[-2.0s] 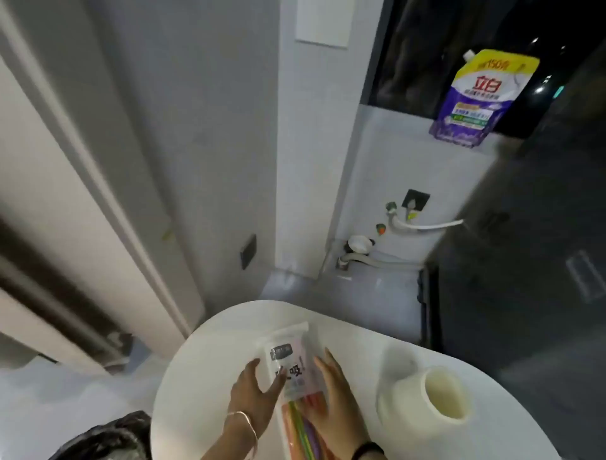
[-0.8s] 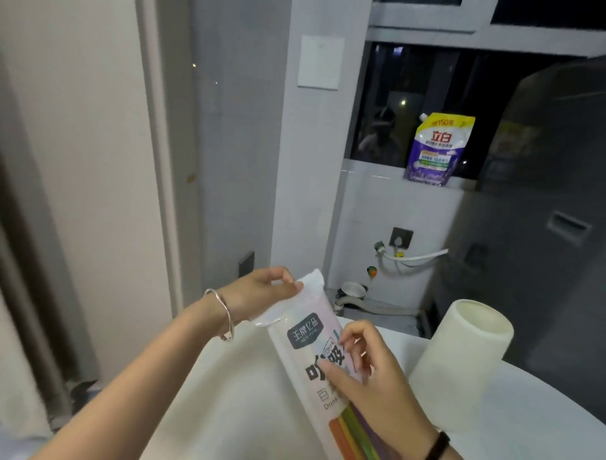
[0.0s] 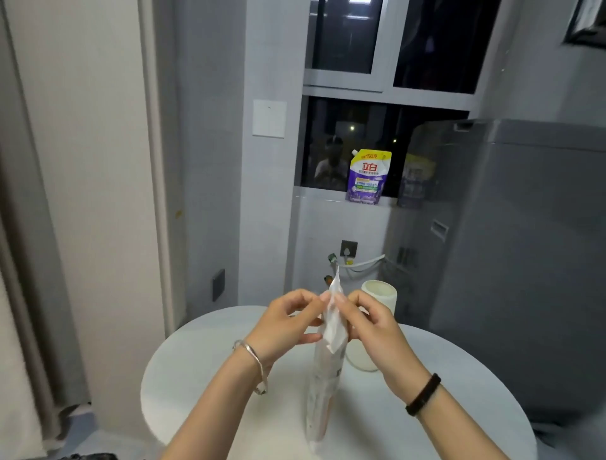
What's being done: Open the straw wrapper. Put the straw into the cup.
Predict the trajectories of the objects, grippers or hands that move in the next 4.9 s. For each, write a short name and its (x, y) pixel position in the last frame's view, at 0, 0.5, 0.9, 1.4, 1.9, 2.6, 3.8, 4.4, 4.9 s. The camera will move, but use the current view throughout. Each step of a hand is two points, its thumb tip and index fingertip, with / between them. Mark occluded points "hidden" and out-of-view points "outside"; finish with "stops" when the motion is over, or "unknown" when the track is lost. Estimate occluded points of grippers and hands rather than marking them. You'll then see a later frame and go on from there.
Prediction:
plastic bag of colorful straws: (326, 375) (323, 381) (314, 382) (312, 380) (316, 342) (279, 314) (267, 323) (272, 300) (252, 347)
left hand: (329, 292)/(328, 308) (333, 294)/(324, 319) (316, 295)/(311, 318) (308, 303)/(308, 321) (294, 272)/(313, 315) (317, 285)/(331, 287) (312, 320)/(320, 317) (344, 339)/(327, 320) (299, 327)/(299, 324)
right hand: (336, 295)/(341, 319) (333, 308)/(319, 319) (315, 311)/(302, 321) (315, 312)/(305, 323) (328, 273)/(326, 286) (350, 277)/(342, 271) (348, 320)/(340, 305) (358, 327)/(338, 323) (353, 324)/(351, 326)

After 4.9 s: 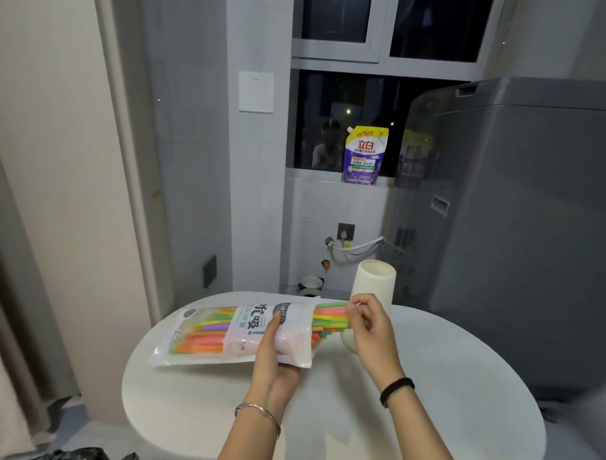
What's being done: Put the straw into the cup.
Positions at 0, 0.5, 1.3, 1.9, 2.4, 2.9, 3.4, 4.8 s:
plastic bag of colorful straws: (237, 334) (238, 335) (253, 327) (269, 312) (264, 313) (261, 310) (255, 309) (260, 320)
bunch of green, pink and orange straws: (327, 315) (347, 306) (396, 305) (494, 254) (419, 249) (387, 261) stops
left hand: (289, 311)/(288, 308) (287, 310)/(287, 309) (304, 307)/(303, 304) (317, 296)/(317, 291) (310, 297)/(306, 292) (306, 294)/(305, 289) (304, 293)/(303, 288) (306, 300)/(311, 300)
right hand: (348, 306)/(346, 308) (383, 290)/(380, 295) (399, 285)/(384, 297) (505, 230)/(478, 246) (415, 231)/(406, 248) (379, 259)/(375, 257) (382, 275)/(377, 279) (368, 287)/(365, 297)

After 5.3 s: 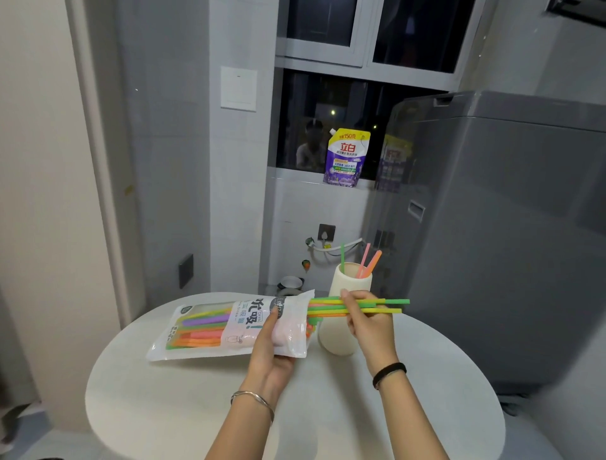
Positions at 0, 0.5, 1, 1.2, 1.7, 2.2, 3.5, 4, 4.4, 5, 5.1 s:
plastic bag of colorful straws: (234, 327) (238, 327) (239, 330) (236, 327) (242, 324) (249, 322) (251, 317) (245, 316) (241, 317) (225, 319) (229, 318)
bunch of mostly yellow and green straws: (341, 307) (360, 313) (386, 309) (421, 288) (464, 241) (499, 238) (385, 227) (363, 263) (361, 268) hidden hidden
single yellow straw: hidden hidden hidden hidden hidden hidden hidden (342, 266) (342, 266) (323, 284) (323, 282)
left hand: (284, 307)/(288, 308) (288, 309)/(292, 310) (290, 308)/(294, 309) (284, 302)/(290, 303) (288, 298)/(284, 297) (299, 299)/(297, 298) (307, 296)/(305, 296) (301, 295)/(299, 292) (299, 296)/(295, 294) (280, 298)/(282, 301) (282, 298)/(284, 301)
right hand: (345, 290)/(342, 301) (340, 296)/(338, 304) (345, 296)/(341, 302) (383, 274)/(381, 287) (425, 232)/(421, 250) (461, 226)/(458, 246) (360, 231)/(368, 245) (358, 255)/(365, 254) (360, 250)/(368, 244) (329, 255)/(336, 248) (334, 254)/(335, 252)

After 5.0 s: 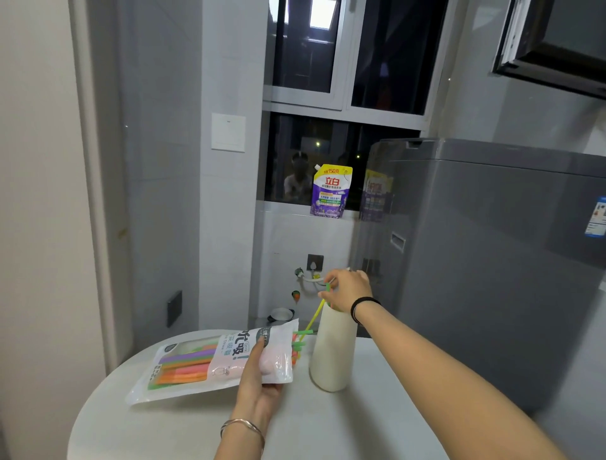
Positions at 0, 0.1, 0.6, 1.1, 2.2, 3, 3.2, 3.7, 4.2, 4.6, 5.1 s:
plastic bag of colorful straws: (217, 360) (220, 358) (226, 356) (227, 357) (252, 313) (211, 365) (219, 362) (231, 361) (228, 357) (242, 361) (237, 362)
single yellow straw: (312, 322) (311, 320) (323, 261) (373, 254) hidden hidden hidden hidden hidden hidden hidden
bunch of purple, blue, pink, green and orange straws: hidden hidden hidden hidden hidden (320, 348) (326, 352) (350, 358) (400, 336) (426, 291) (436, 269)
left hand: (271, 336)/(272, 339) (273, 336)/(275, 338) (280, 334)/(279, 333) (284, 335)/(284, 335) (312, 343)/(300, 335) (265, 344)/(271, 341) (272, 346)/(275, 342) (282, 348)/(285, 344) (281, 338)/(284, 334) (295, 338)/(292, 335) (289, 338)/(291, 337)
right hand: (317, 290)/(324, 282) (322, 288)/(323, 286) (361, 229)/(358, 223) (401, 208)/(393, 197) (335, 349)/(319, 344) (348, 331)/(347, 342) (324, 338)/(326, 347) (330, 337)/(328, 341) (394, 319)/(389, 328) (420, 275)/(416, 287) (432, 255)/(430, 266)

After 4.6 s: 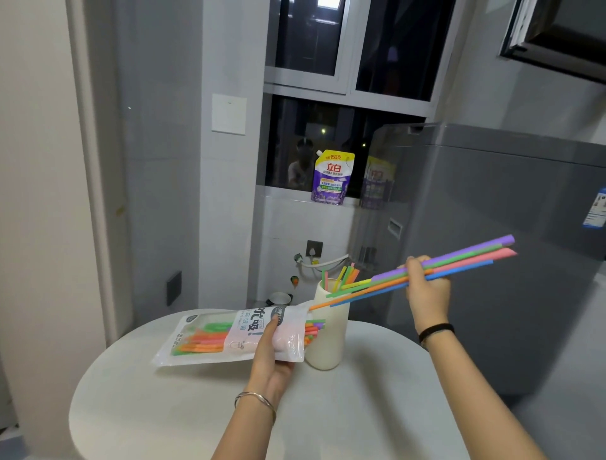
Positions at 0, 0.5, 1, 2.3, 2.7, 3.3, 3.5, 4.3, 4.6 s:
plastic bag of colorful straws: (235, 336) (229, 337) (227, 336) (227, 338) (226, 338) (221, 337) (219, 337) (216, 338) (204, 342)
bunch of purple, blue, pink, green and orange straws: (415, 273) (426, 252) (415, 243) (344, 272) (341, 278) (338, 280) (338, 280) hidden hidden
bunch of purple and green straws: hidden hidden hidden hidden hidden hidden hidden (307, 333) (320, 332)
left hand: (286, 316)/(284, 313) (280, 316)/(283, 316) (278, 317)/(280, 316) (276, 318)/(276, 316) (276, 318)/(278, 317) (273, 317)/(281, 316) (274, 319)/(274, 316) (271, 325)/(273, 324) (262, 322)/(272, 324)
right hand: (410, 258)/(405, 269) (422, 238)/(419, 249) (412, 227)/(410, 241) (330, 255)/(339, 265) (334, 249)/(333, 251) (340, 259)/(336, 251) (316, 301)/(312, 310) (313, 322)/(308, 327) (353, 318)/(344, 331)

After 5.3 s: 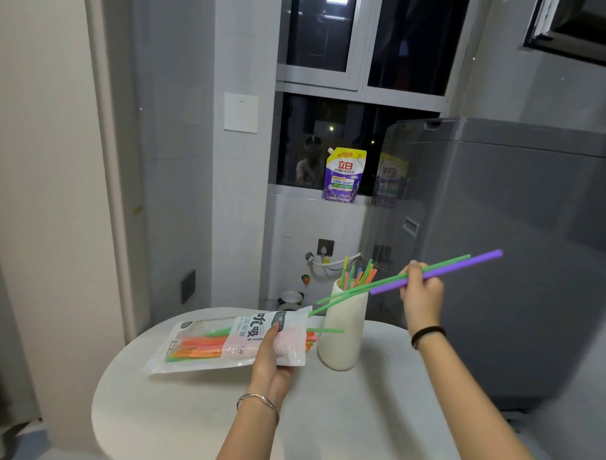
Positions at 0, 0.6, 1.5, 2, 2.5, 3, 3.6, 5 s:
plastic bag of colorful straws: (231, 340) (232, 341) (237, 340) (233, 340) (232, 338) (244, 294) (224, 339) (232, 341)
bunch of purple and green straws: (407, 280) (414, 241) (360, 274) (357, 279) hidden hidden hidden hidden
bunch of mostly orange and green straws: hidden hidden hidden hidden hidden hidden (312, 351) (362, 330)
left hand: (286, 323)/(288, 324) (283, 323)/(295, 325) (288, 324)/(294, 322) (287, 321)/(292, 320) (285, 320)/(294, 321) (303, 318)/(291, 314) (278, 327)/(277, 326) (281, 319)/(283, 316)
right hand: (411, 263)/(403, 277) (407, 227)/(399, 242) (358, 245)/(364, 243) (358, 293)/(355, 281) (355, 295)/(361, 277) (338, 340)/(320, 337) (320, 337)/(318, 342) (350, 314)/(350, 316)

